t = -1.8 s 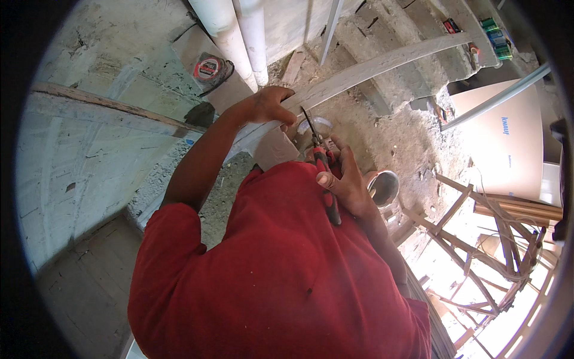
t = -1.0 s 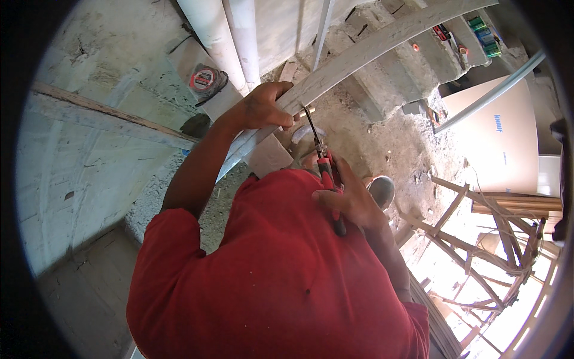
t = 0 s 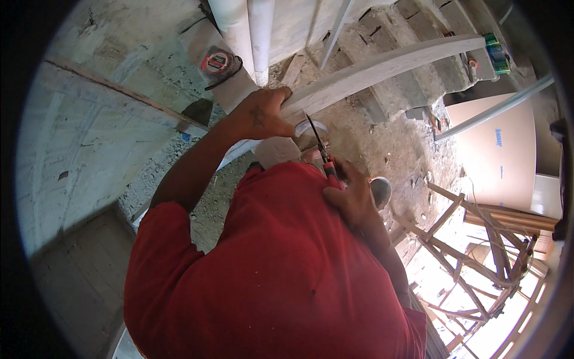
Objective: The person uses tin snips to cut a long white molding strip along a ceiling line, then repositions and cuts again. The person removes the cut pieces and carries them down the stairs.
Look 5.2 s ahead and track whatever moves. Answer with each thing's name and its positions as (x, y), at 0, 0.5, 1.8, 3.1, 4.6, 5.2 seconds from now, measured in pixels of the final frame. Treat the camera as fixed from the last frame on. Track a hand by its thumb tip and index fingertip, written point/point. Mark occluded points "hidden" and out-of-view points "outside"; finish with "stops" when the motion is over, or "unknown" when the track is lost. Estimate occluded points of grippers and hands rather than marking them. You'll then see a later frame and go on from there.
long white molding strip: (302, 101) (298, 96) (307, 102) (295, 102) (312, 105) (314, 89)
red-handled tin snips: (327, 164) (327, 161) (328, 167) (323, 163) (360, 158) (343, 165)
left hand: (290, 131)/(284, 99) (286, 122)/(284, 91) (288, 132)/(286, 98) (273, 126)/(272, 104) (292, 134)/(306, 104) (290, 123)/(315, 111)
right hand: (326, 193)/(335, 161) (327, 191)/(335, 157) (325, 186)/(332, 167) (322, 186)/(327, 169) (350, 185)/(348, 160) (344, 192)/(342, 157)

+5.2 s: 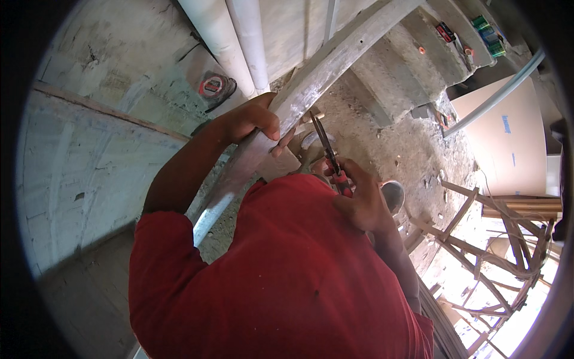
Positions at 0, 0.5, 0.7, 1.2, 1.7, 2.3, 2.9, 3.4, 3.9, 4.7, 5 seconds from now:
long white molding strip: (294, 101) (295, 103) (297, 103) (298, 107) (301, 111) (306, 113) (306, 116) (308, 113) (310, 90) (317, 106) (324, 118)
red-handled tin snips: (336, 171) (329, 170) (332, 169) (330, 170) (325, 173) (328, 176) (324, 178) (330, 178) (341, 161) (361, 183) (359, 191)
left hand: (274, 136)/(301, 122) (283, 131)/(280, 96) (286, 132)/(280, 97) (285, 135)/(281, 104) (284, 139)/(281, 110) (288, 138)/(288, 110) (282, 139)/(285, 112) (288, 137)/(291, 105) (311, 125)/(308, 85) (311, 126)/(297, 118) (314, 139)/(303, 134)
right hand: (339, 197)/(335, 163) (330, 195)/(334, 162) (331, 194)/(337, 163) (327, 193)/(332, 167) (325, 202)/(325, 177) (324, 202)/(326, 180) (324, 203)/(329, 181) (327, 204)/(329, 180) (334, 187)/(337, 162) (352, 202)/(360, 182) (348, 207)/(357, 190)

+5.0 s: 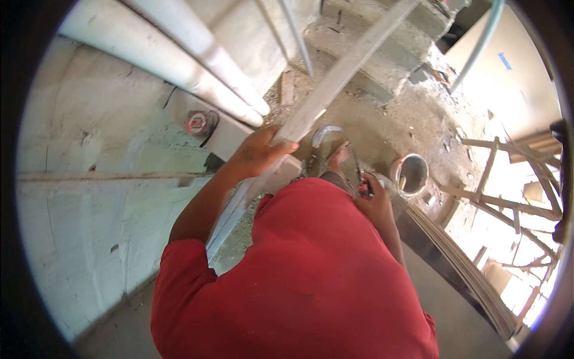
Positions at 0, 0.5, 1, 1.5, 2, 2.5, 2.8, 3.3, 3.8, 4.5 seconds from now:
long white molding strip: (300, 121) (317, 116) (293, 104) (298, 118) (333, 114) (408, 58) (439, 81) (450, 53) (430, 9) (420, 12)
red-handled tin snips: (362, 180) (363, 191) (357, 185) (358, 192) (385, 187) (422, 114) (442, 103) (451, 67) (433, 34) (433, 34)
left hand: (295, 145)/(288, 142) (292, 168)/(289, 166) (271, 153)/(271, 155) (276, 156)/(274, 160) (311, 148)/(309, 148) (413, 97)/(388, 85) (439, 99)/(423, 95) (446, 64)/(439, 65) (436, 24)/(428, 21) (450, 38)/(443, 37)
right hand: (357, 198)/(364, 178) (358, 203)/(364, 190) (351, 200)/(359, 190) (351, 204)/(359, 197) (377, 199)/(382, 194) (431, 112)/(419, 107) (451, 102)/(439, 100) (459, 60)/(441, 57) (442, 45)/(437, 54) (430, 10)/(429, 14)

